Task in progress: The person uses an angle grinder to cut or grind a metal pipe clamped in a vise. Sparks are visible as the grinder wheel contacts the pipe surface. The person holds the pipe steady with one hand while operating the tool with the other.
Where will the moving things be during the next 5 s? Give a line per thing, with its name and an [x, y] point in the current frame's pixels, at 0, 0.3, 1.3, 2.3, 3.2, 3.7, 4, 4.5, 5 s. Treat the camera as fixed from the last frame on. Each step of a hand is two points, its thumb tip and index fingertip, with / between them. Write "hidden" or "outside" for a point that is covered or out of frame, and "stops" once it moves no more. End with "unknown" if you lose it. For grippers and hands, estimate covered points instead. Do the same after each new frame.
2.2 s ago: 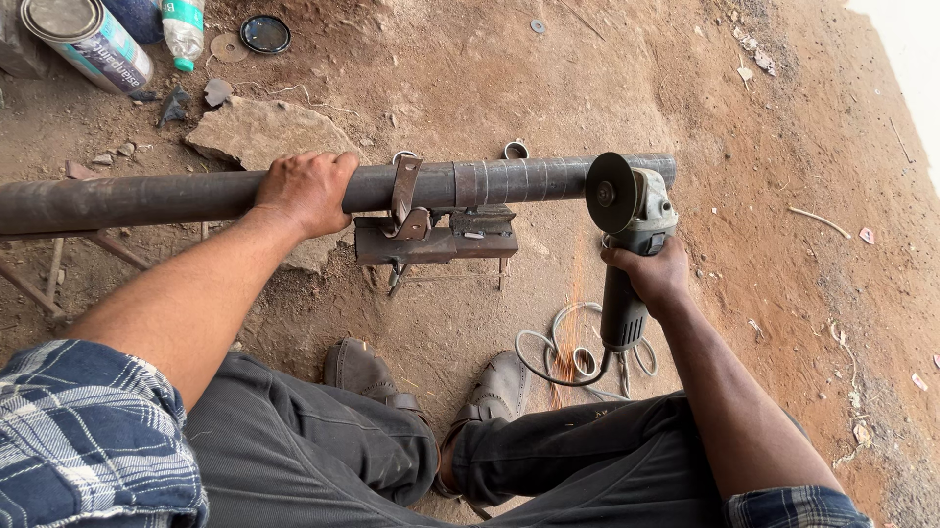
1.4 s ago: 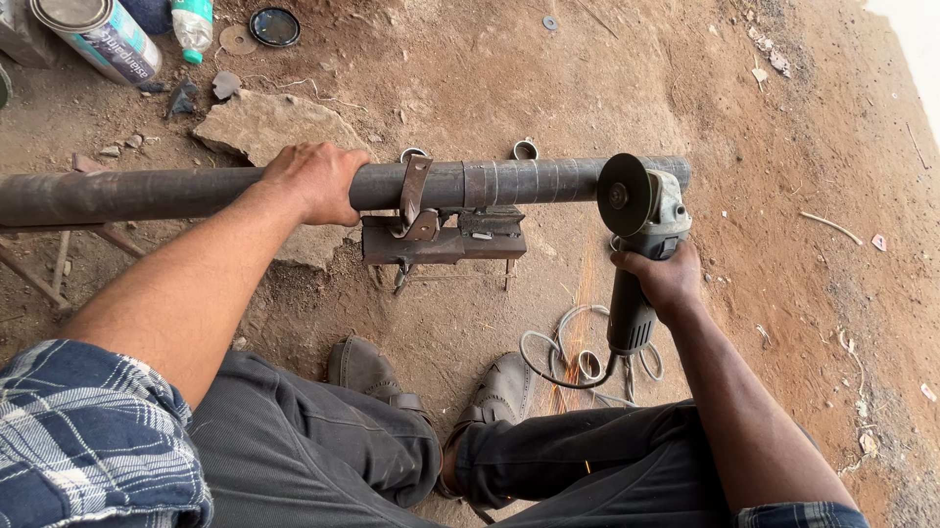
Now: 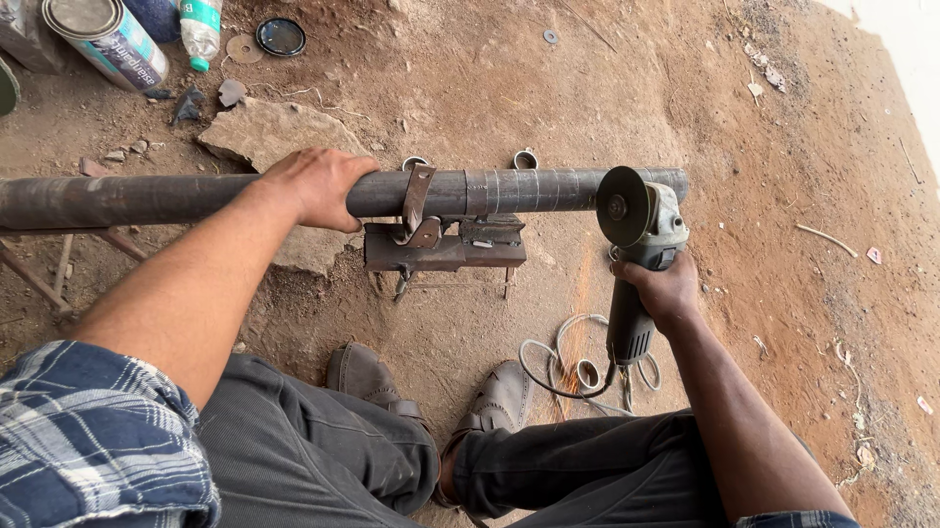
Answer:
left hand: [350, 228]/[372, 176] [351, 229]/[368, 177] [353, 227]/[362, 174] [349, 228]/[353, 182] [348, 221]/[354, 178] [345, 234]/[355, 185] [344, 228]/[351, 183] [347, 229]/[352, 180] [343, 236]/[358, 183]

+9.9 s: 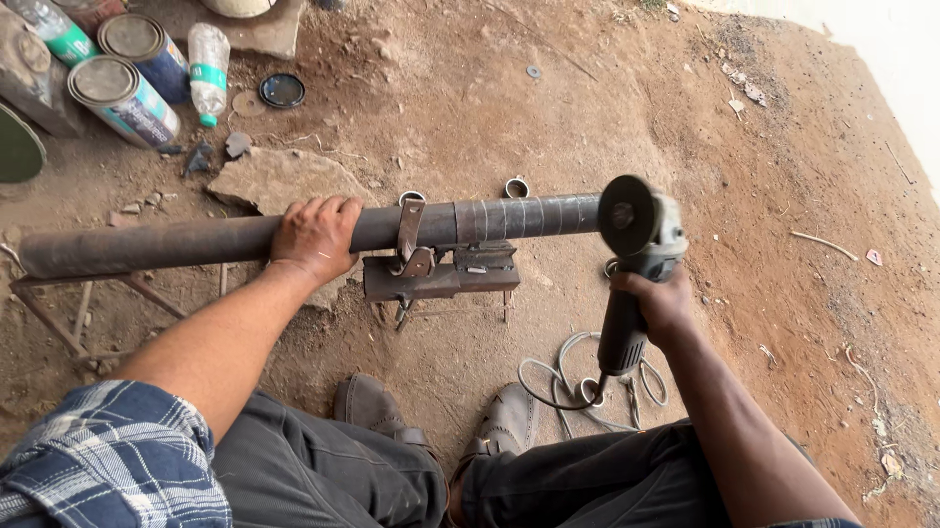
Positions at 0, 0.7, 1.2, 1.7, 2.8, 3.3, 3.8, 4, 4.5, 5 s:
angle grinder: [642, 265] [681, 253] [693, 268] [695, 263] [656, 277] [619, 284] [633, 267] [624, 262] [622, 261] [612, 265]
long metal pipe with chalk marks: [363, 229] [367, 227] [417, 227] [417, 227] [417, 227] [362, 225] [361, 232] stops
left hand: [346, 255]/[351, 205] [338, 266]/[350, 218] [574, 365]/[519, 361] outside [438, 279]/[410, 252] [343, 269]/[359, 215] [340, 275]/[353, 217] [338, 279]/[351, 216] [319, 270]/[338, 222] [318, 274]/[338, 223]
right hand: [615, 280]/[628, 264] [651, 260]/[662, 256] [667, 270]/[677, 262] [668, 269]/[675, 265] [630, 280]/[641, 270] [592, 297]/[605, 281] [607, 282]/[619, 270] [598, 276]/[609, 265] [594, 271]/[608, 261] [588, 280]/[605, 266]

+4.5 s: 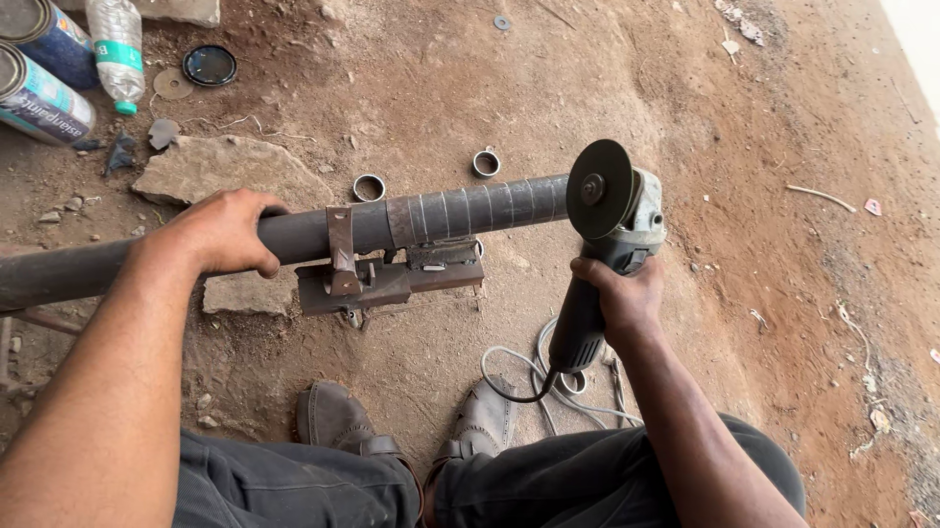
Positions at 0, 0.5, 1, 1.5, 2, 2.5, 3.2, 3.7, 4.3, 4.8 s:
angle grinder: [608, 254] [598, 258] [575, 272] [577, 269] stops
long metal pipe with chalk marks: [304, 236] [299, 236] [294, 232] [287, 233] stops
left hand: [268, 273]/[288, 215] [267, 277]/[288, 215] [287, 273]/[293, 205] [286, 272]/[297, 208] [286, 268]/[295, 213] [289, 271]/[296, 211] [288, 270]/[298, 208] [290, 269]/[300, 208] [290, 268]/[300, 205] [297, 265]/[297, 211]
right hand: [577, 267]/[592, 253] [571, 276]/[590, 258] [551, 293]/[562, 281] [552, 291]/[561, 281] [552, 293]/[562, 284] [552, 293]/[564, 284] stops

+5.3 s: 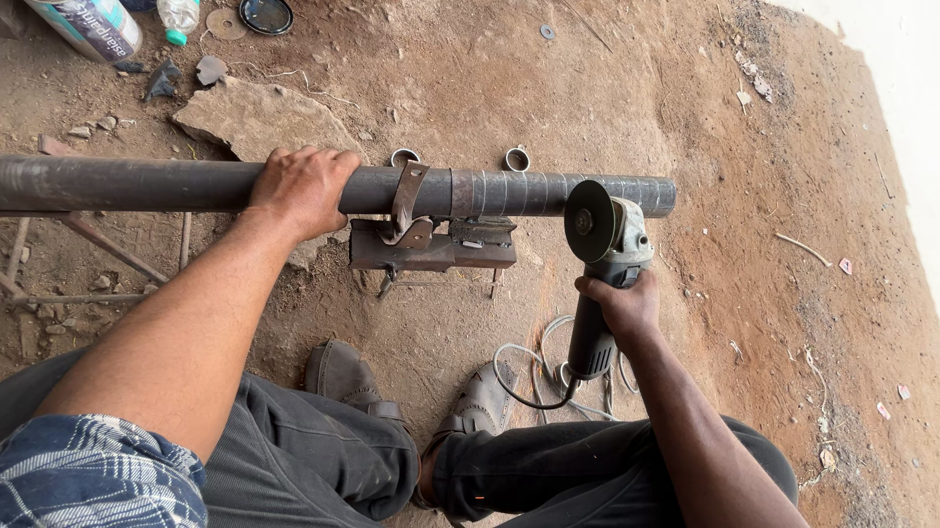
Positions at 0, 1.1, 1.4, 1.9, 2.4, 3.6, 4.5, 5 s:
left hand: [340, 226]/[347, 173] [332, 215]/[346, 176] [339, 216]/[347, 167] [325, 211]/[340, 178] [324, 204]/[343, 176] [328, 209]/[346, 172] [334, 214]/[347, 163] [338, 216]/[351, 170]

